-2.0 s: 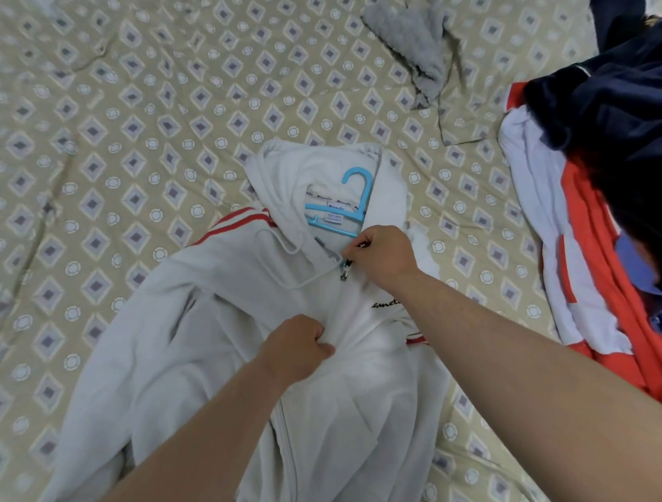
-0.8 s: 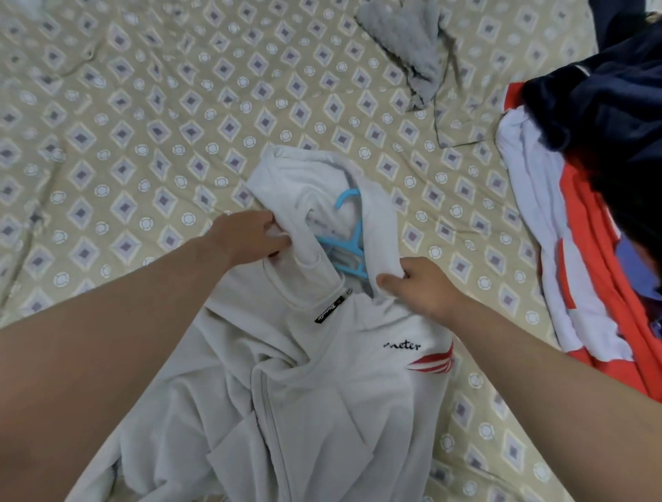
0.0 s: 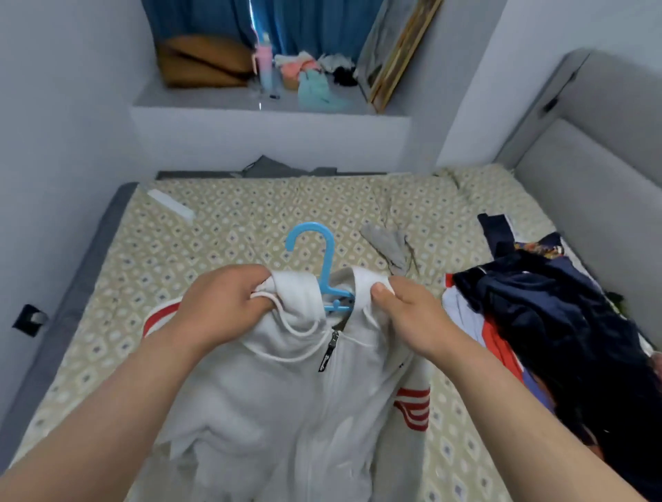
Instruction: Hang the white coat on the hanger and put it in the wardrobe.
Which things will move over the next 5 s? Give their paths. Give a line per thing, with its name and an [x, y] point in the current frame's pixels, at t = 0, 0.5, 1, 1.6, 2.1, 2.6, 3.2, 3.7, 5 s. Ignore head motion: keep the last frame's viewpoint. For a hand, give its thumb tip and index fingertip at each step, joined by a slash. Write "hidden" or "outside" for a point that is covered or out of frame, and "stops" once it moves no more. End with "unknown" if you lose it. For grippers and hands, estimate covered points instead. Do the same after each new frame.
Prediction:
white hooded coat with red stripes: [300, 393] [212, 300] hidden hidden hidden hidden hidden hidden hidden
light blue plastic hanger: [326, 285] outside hidden hidden hidden hidden hidden hidden hidden
left hand: [272, 297]/[259, 299] [78, 41]/[101, 68] unknown
right hand: [374, 279]/[382, 306] outside unknown

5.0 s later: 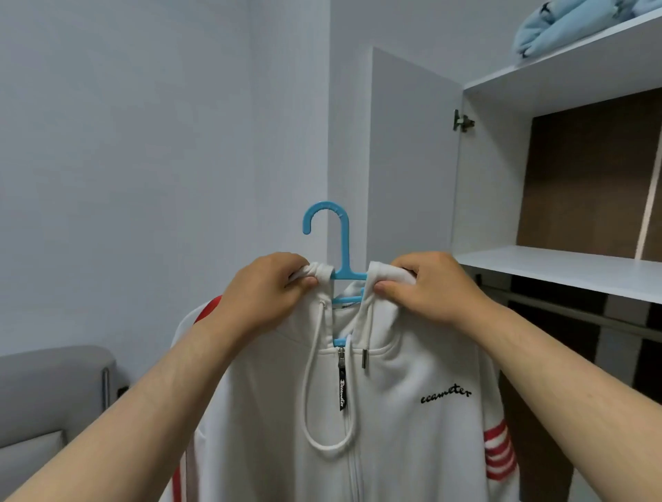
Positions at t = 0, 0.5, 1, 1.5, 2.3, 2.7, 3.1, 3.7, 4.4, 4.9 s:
white hooded coat with red stripes: [339, 398] [391, 402] [525, 425] [567, 447] [576, 402] [600, 408] [601, 409] [588, 406] [613, 405] [613, 405]
light blue plastic hanger: [345, 272] [421, 307] [543, 335] [597, 373] [619, 355] [639, 350] [646, 345] [638, 354] stops
left hand: [312, 274]/[295, 287] [388, 301]/[382, 305] [515, 328]/[508, 333] [570, 359]/[563, 363] [598, 339]/[596, 340] [595, 320]/[586, 322] [592, 318]/[589, 318] [593, 317]/[589, 319] [620, 394]/[635, 393] [661, 476]/outside
right hand: [375, 283]/[391, 290] [435, 319]/[448, 326] [566, 348]/[579, 353] [626, 400]/[636, 401] [639, 380]/[642, 391] [649, 372]/[647, 383] [644, 357]/[654, 371] [635, 374]/[640, 386] [653, 426]/outside outside

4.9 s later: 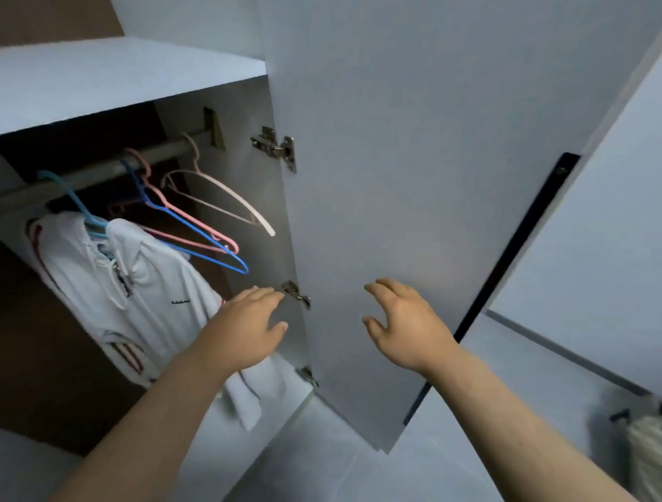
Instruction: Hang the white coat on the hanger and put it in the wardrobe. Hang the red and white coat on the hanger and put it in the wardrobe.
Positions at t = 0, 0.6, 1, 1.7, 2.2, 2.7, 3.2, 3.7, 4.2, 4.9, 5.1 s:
left hand: [285, 322]/[280, 291] outside/[657, 402] outside unknown
right hand: [366, 316]/[368, 282] outside outside unknown

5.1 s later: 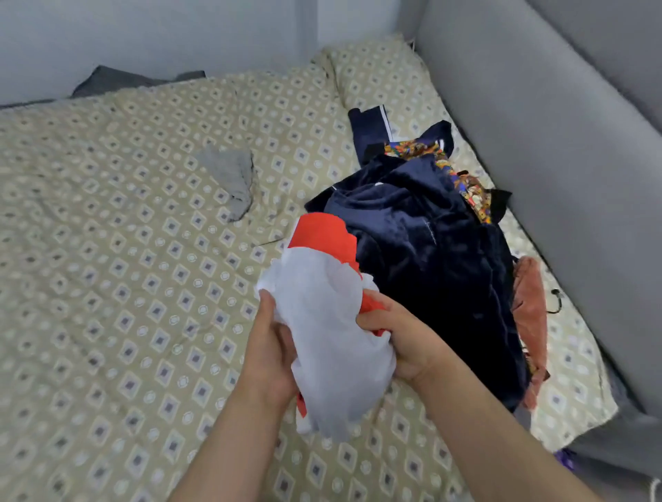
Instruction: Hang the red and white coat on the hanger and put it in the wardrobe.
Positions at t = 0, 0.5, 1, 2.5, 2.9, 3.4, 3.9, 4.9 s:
red and white coat: [326, 326] [440, 355] hidden hidden hidden hidden hidden hidden
left hand: [275, 290]/[318, 294] [451, 319]/[446, 203] unknown
right hand: [352, 328]/[334, 302] [603, 394]/[485, 255] unknown

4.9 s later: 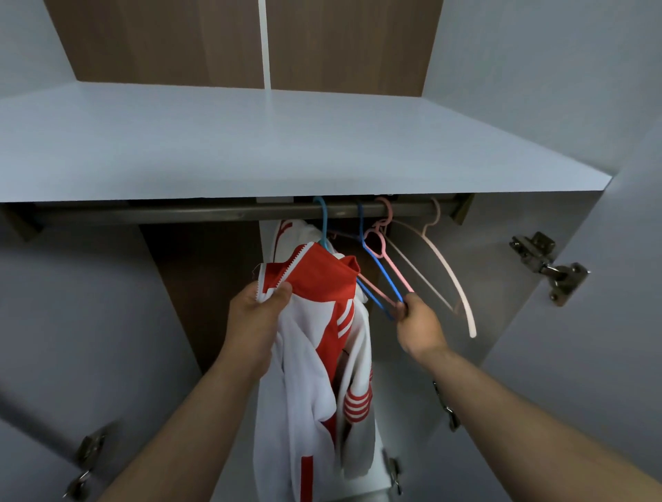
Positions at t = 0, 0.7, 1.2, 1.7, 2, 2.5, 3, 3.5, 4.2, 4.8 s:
red and white coat: [302, 362] [281, 387] outside hidden hidden hidden hidden hidden hidden hidden
dark blue wire hanger: [368, 257] [399, 282] [445, 343] outside hidden hidden hidden hidden hidden hidden
left hand: [288, 277]/[282, 276] [280, 299]/[273, 296] [326, 384]/[321, 370] unknown
right hand: [401, 302]/[399, 313] [438, 364]/[421, 362] [523, 498]/outside unknown

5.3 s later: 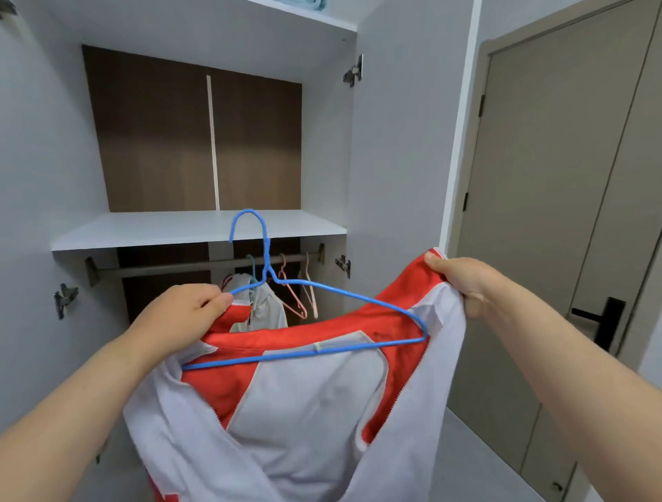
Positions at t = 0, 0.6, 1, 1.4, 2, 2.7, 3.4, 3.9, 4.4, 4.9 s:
red and white coat: [305, 404] [315, 394] [305, 395] [312, 377] [306, 383] [302, 390] [297, 395] [419, 430] outside outside
dark blue wire hanger: [271, 295] [301, 282] [310, 293] [326, 288] [336, 271] [322, 275] [334, 288] [478, 330] outside outside
left hand: [233, 291]/[206, 318] [265, 274]/[256, 296] [240, 267]/[230, 283] [224, 239]/[221, 254] [216, 271]/[236, 320] [258, 319]/[255, 308] [297, 285]/[279, 286] [376, 319]/[391, 327] [612, 351]/[616, 352] outside
right hand: [418, 259]/[419, 279] [364, 243]/[352, 252] [356, 294]/[380, 305] [369, 290]/[379, 305] [381, 276]/[381, 287] [366, 279]/[365, 283] [361, 298]/[364, 312] [506, 346]/[511, 355] outside outside

